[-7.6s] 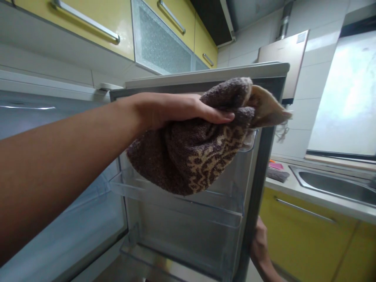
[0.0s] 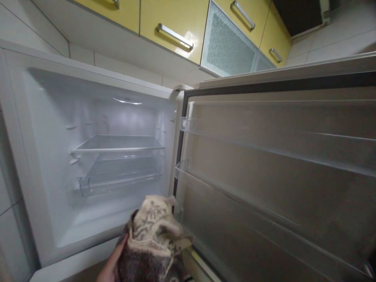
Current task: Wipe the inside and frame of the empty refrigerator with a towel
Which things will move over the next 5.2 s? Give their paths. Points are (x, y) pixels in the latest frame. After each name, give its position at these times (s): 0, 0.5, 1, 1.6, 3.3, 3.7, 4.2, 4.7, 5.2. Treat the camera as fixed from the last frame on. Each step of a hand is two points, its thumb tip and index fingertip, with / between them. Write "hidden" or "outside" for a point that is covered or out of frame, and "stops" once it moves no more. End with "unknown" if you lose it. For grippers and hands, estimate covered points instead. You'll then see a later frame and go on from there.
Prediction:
brown patterned towel: hidden outside (82, 277) (134, 252) outside (132, 266) (117, 274) (149, 268) (159, 272)

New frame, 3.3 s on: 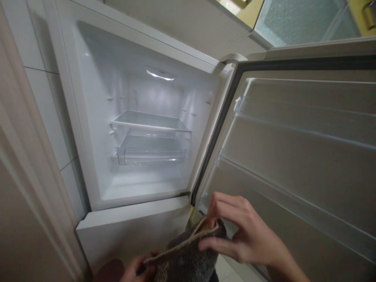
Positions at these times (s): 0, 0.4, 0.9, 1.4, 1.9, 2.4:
brown patterned towel: (185, 257) (171, 235) (162, 240) (187, 241) (196, 247) (193, 244)
left hand: (154, 262)/(158, 261) (123, 252)/(119, 254) (109, 238)/(117, 226) (132, 251)/(142, 238) (157, 247)/(157, 242) (176, 275)/(173, 260)
right hand: (199, 252)/(211, 232) (208, 208)/(219, 207) (211, 198)/(220, 202) (219, 203)/(223, 208) (214, 200)/(220, 202) (209, 195)/(216, 197)

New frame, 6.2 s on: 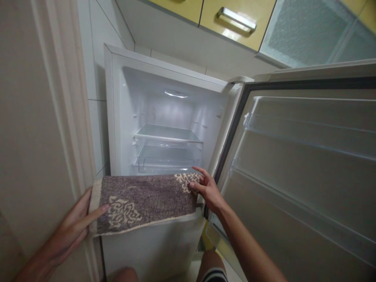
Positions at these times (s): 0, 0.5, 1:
brown patterned towel: (147, 201) (151, 194) (154, 200)
left hand: (112, 203)/(108, 184) (114, 199)/(105, 189) (141, 197)/(125, 182)
right hand: (189, 183)/(191, 169) (192, 173)/(193, 161) (174, 186)/(175, 170)

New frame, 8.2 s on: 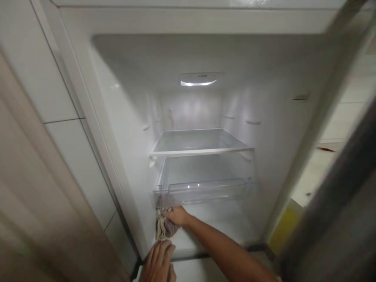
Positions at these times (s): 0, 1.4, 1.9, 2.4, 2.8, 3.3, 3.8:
brown patterned towel: (166, 224) hidden hidden outside (195, 229) (170, 234) outside
clear plastic fridge drawer: (203, 184) hidden hidden hidden (198, 262) (200, 261) (192, 259)

